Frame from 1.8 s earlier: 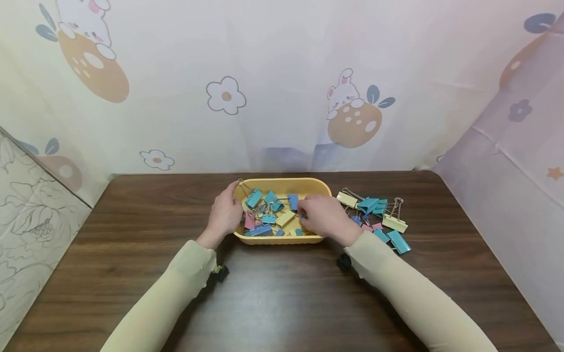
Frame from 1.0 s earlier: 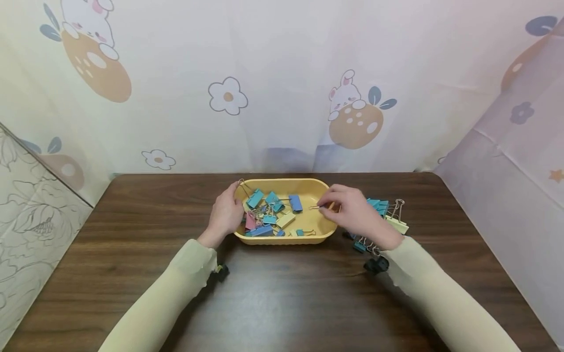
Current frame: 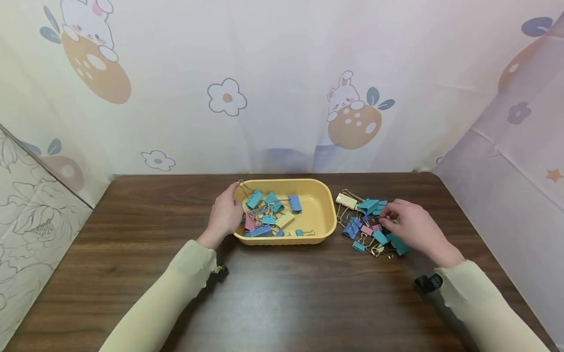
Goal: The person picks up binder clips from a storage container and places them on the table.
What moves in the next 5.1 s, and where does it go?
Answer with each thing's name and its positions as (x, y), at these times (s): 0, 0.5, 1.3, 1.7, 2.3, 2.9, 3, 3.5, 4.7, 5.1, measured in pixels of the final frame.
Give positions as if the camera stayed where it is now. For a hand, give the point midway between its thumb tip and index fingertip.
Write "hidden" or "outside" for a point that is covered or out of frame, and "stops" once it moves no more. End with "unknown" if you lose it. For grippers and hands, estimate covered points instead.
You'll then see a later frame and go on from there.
large blue binder clip: (295, 203) (295, 203) (295, 203) (296, 208) (299, 201) (352, 188) (358, 192) (377, 220) hidden (375, 220)
right hand: (392, 222) (379, 208) (305, 205) (304, 210) (304, 206) (357, 188) (363, 193) (382, 223) (334, 216) (306, 227)

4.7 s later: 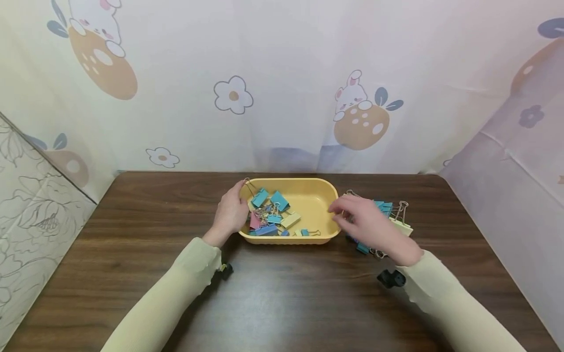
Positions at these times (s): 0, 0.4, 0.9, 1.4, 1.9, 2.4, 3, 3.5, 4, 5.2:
small teal binder clip: (305, 233) (305, 233) (304, 233) (305, 225) (306, 217) (361, 204) (357, 215) stops
small yellow binder clip: (298, 234) (298, 234) (298, 234) (298, 234) (298, 234) (298, 234) (298, 234) (298, 234) (296, 234) (335, 191)
right hand: (340, 217) (311, 228) (310, 235) (312, 235) (318, 217) (372, 203) (375, 212) (337, 207) (303, 235) (340, 192)

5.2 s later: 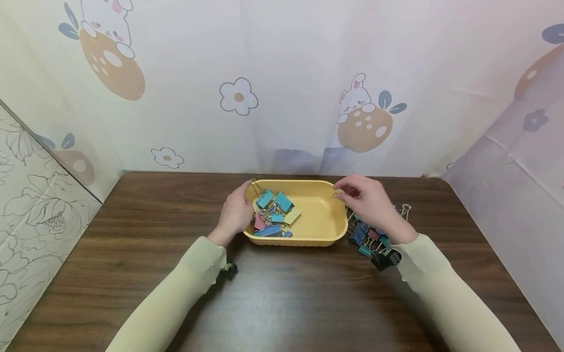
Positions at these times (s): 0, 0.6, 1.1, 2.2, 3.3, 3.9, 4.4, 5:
yellow plastic tray: (293, 212) (293, 212) (293, 212) (286, 213) (280, 210) stops
small yellow binder clip: (338, 193) (351, 208) (351, 216) hidden hidden hidden hidden hidden
right hand: (344, 193) (360, 210) (359, 214) (336, 200) (324, 192) (321, 195) (323, 194) (326, 192)

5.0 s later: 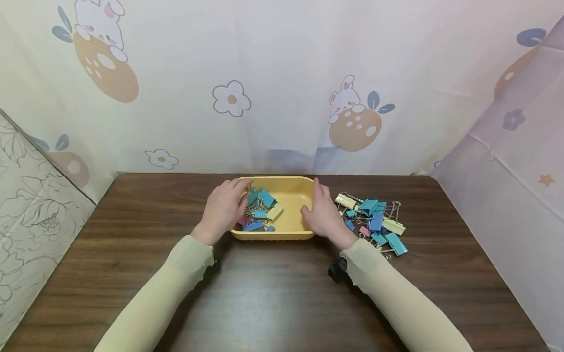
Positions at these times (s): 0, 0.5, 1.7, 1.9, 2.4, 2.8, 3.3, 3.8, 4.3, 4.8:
large teal binder clip: (252, 197) (252, 195) (220, 201) stops
pink binder clip: (242, 220) (242, 220) (242, 220) (242, 220) (242, 220) (242, 220) (242, 220) (244, 216) (234, 206) (224, 197)
left hand: (258, 189) (246, 184) (210, 187) (213, 191) (214, 191) (233, 190) (254, 216) (249, 218) (252, 219) (234, 203)

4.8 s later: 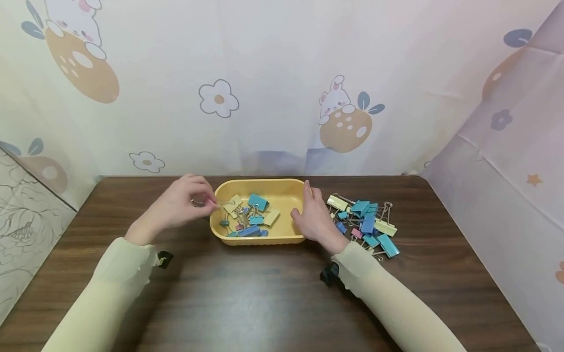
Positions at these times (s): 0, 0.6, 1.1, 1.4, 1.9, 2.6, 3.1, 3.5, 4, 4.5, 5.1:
pink binder clip: (210, 203) (181, 207) (190, 216) stops
large blue binder clip: (249, 231) (249, 231) (249, 231) (249, 231) (249, 231) (249, 231) (249, 231) (252, 228) (253, 223) (244, 207) (209, 192)
left hand: (222, 208) (198, 212) (199, 219) (202, 209) (232, 210) (238, 213) (257, 230) (261, 231) (262, 225) (255, 203) (220, 189)

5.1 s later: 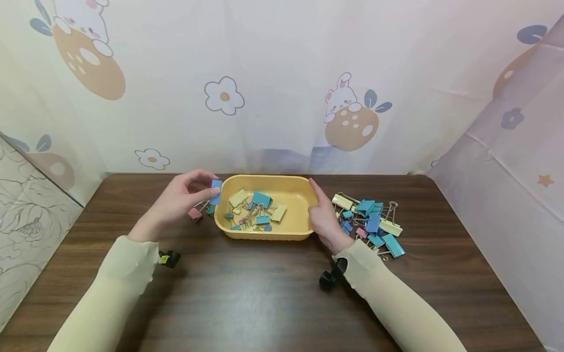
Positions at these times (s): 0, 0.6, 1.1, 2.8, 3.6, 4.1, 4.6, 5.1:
large blue binder clip: (215, 192) (185, 212) (186, 229) hidden hidden hidden (186, 232) (186, 232)
medium yellow binder clip: hidden hidden hidden (256, 227) (258, 225) (242, 205) (204, 211) (208, 222)
left hand: (225, 188) (198, 207) (197, 221) (264, 227) (265, 226) (250, 204) (212, 212) (215, 222)

